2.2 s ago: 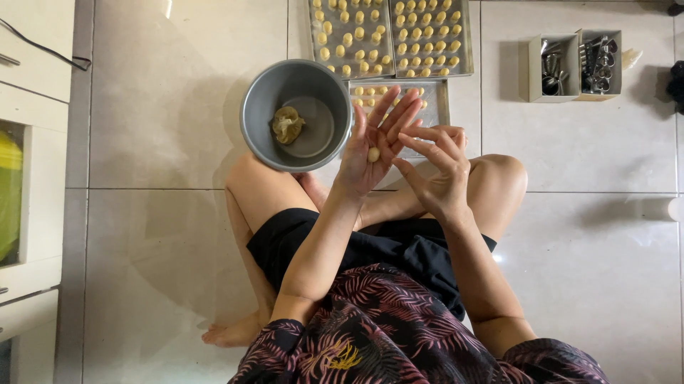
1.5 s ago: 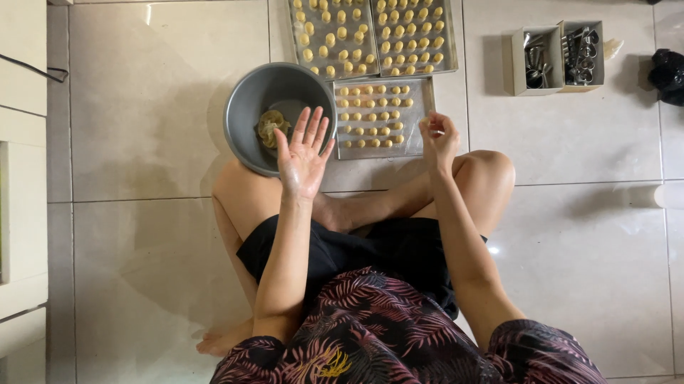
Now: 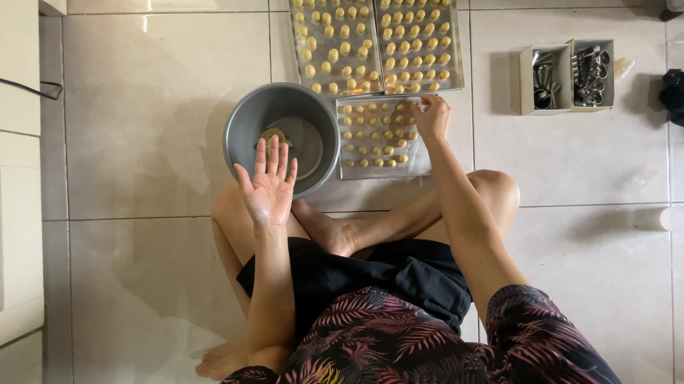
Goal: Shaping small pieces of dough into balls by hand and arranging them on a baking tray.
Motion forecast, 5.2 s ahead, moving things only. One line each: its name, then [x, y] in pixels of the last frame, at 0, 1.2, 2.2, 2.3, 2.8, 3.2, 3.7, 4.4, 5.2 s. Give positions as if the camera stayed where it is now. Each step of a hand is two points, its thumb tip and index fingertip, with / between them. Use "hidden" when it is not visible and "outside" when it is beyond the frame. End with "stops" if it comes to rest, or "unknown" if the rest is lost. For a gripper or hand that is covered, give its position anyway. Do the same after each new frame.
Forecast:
small yellow dough ball: [417, 109] hidden [408, 128] stops
small yellow dough ball: hidden hidden [279, 145] [293, 146] [353, 169] hidden hidden hidden hidden
large lump of dough: [275, 140] [275, 140] [279, 138] [273, 139] [258, 148] stops
left hand: [232, 165]/[260, 141] [222, 153]/[237, 136] [282, 140]/[280, 142] [271, 140]/[271, 136] [303, 122]/[344, 113] [343, 156]/[360, 129] [307, 186]/[356, 123] [286, 158]/[347, 120] [308, 216]/[362, 143]
right hand: [413, 106]/[419, 98] [407, 124]/[413, 110] [275, 150]/[281, 148] [293, 146]/[293, 142] [358, 175]/[358, 161] [345, 186]/[353, 148] [310, 257]/[296, 164] [319, 260]/[304, 163] [316, 283]/[286, 190]

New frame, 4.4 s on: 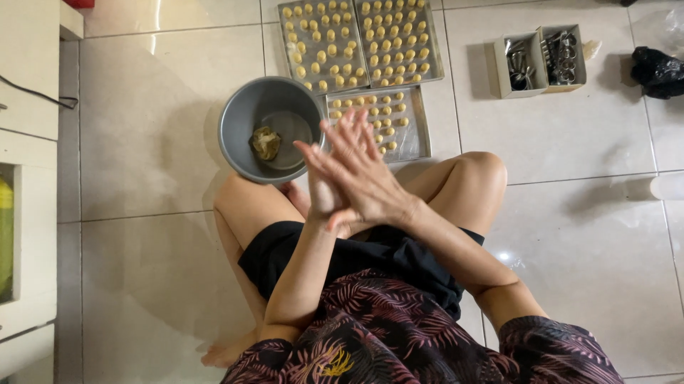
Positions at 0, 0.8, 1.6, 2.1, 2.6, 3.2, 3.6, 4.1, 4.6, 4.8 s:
small yellow dough ball: hidden hidden hidden hidden [360, 169] [364, 168] [366, 167] [368, 166] [384, 142] [416, 128]
left hand: [290, 147]/[344, 110] [314, 198]/[359, 127] [311, 132]/[372, 116] [307, 131]/[364, 104] [339, 124]/[381, 100] [322, 136]/[376, 106] [313, 129]/[363, 108] [334, 127]/[380, 108] [307, 130]/[351, 108] [254, 144]/[289, 117]
right hand: [327, 238]/[307, 146] [325, 259]/[292, 172] [333, 198]/[327, 109] [338, 219]/[319, 141] [428, 145]/[419, 57] [329, 232]/[306, 154] [333, 197]/[326, 113] [404, 160]/[367, 96] [380, 149]/[385, 134] [412, 132]/[415, 119]

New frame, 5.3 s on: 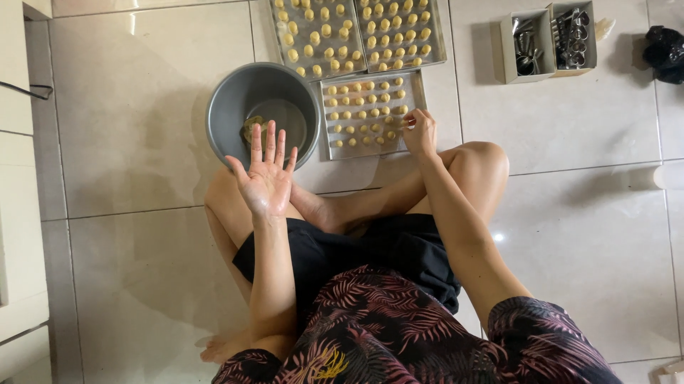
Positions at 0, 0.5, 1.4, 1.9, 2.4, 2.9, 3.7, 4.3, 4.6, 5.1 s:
small yellow dough ball: hidden hidden hidden hidden hidden hidden [373, 143] [372, 164] [374, 167] [361, 169]
large lump of dough: [254, 130] [254, 130] [254, 130] [270, 132] [260, 131] [264, 131] [255, 119] [252, 140] stops
left hand: [224, 157]/[255, 126] [218, 159]/[247, 127] [206, 166]/[231, 135] [279, 140]/[266, 115] [259, 140]/[259, 138] [256, 138]/[259, 137] [282, 125]/[271, 107] [370, 167]/[366, 158] [371, 171]/[367, 164] [367, 172]/[363, 161]
right hand: [406, 129]/[406, 120] [405, 128]/[408, 118] [407, 131]/[413, 111] [288, 125]/[281, 113] [274, 132]/[274, 133] [275, 138]/[274, 139] [378, 142]/[381, 126] [369, 165]/[375, 156] [378, 161]/[377, 156] [361, 177]/[364, 160]

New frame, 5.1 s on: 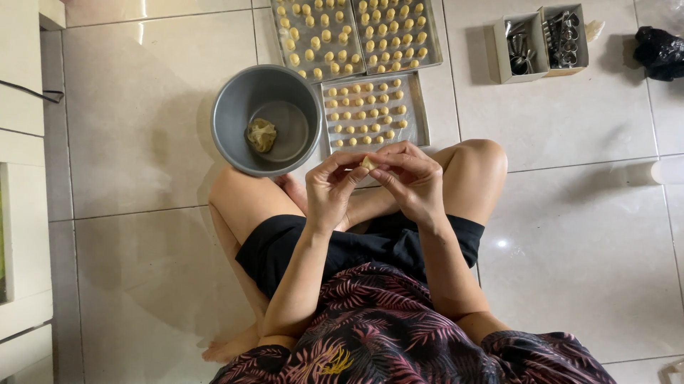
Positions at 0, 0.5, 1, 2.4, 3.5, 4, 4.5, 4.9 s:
left hand: [372, 167]/[368, 157] [373, 158]/[369, 153] [380, 161]/[373, 149] [301, 237]/[284, 148] [338, 112]/[390, 95] [353, 114]/[393, 89] [366, 131]/[405, 104] [358, 114]/[404, 87]
right hand: [367, 171]/[369, 155] [375, 158]/[375, 145] [383, 160]/[384, 155] [325, 216]/[304, 126] [350, 191]/[345, 110] [462, 129]/[442, 44] [334, 178]/[327, 96] [373, 167]/[373, 151]

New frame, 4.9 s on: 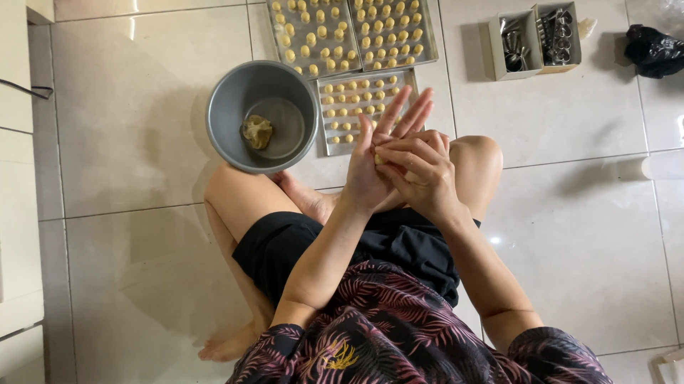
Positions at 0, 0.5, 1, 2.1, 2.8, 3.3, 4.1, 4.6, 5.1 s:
small yellow dough ball: [379, 158] hidden hidden hidden hidden hidden [355, 171] [415, 122] [401, 130]
left hand: [358, 113]/[405, 86] [368, 118]/[427, 103] [309, 139]/[359, 97] [314, 204]/[306, 134] [318, 206]/[328, 134] [311, 135]/[362, 109] [314, 129]/[369, 106] [293, 139]/[335, 119] [267, 145]/[301, 123]
right hand: [373, 167]/[374, 151] [359, 169]/[367, 90] [335, 211]/[320, 128] [329, 209]/[316, 129] [334, 206]/[327, 129] [331, 198]/[332, 118] [372, 173]/[374, 146] [409, 127]/[413, 117] [399, 132]/[399, 131]

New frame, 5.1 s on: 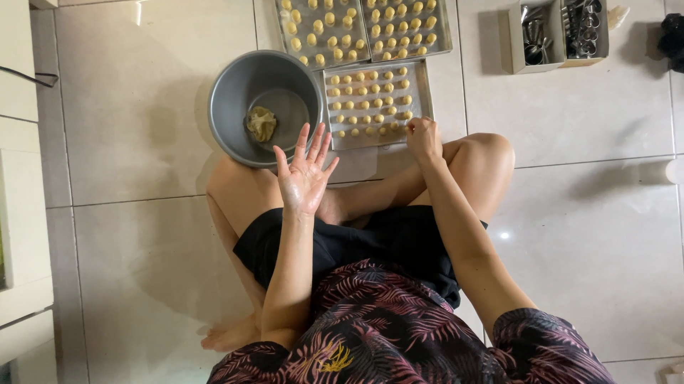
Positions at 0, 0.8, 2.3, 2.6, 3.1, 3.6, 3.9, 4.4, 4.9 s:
small yellow dough ball: [409, 128] [397, 146] stops
small yellow dough ball: hidden hidden [301, 138] [358, 147] [357, 171] [361, 186] [366, 188] [368, 201] [372, 212]
large lump of dough: [260, 124] [273, 126] [273, 129] [271, 124] [244, 163] stops
left hand: [271, 146]/[306, 123] [278, 133]/[274, 119] [266, 135]/[268, 131] [268, 134]/[269, 126] [328, 170]/[332, 150] [356, 187]/[358, 174] [362, 193]/[370, 175] [367, 196]/[388, 201] [370, 207]/[379, 218]
right hand: [407, 130]/[408, 129] [292, 127]/[282, 120] [314, 128]/[308, 130] [361, 142]/[363, 123] [355, 172]/[357, 159] [373, 189]/[376, 171] [363, 189]/[367, 182] [364, 205]/[364, 189] [363, 234]/[356, 194]

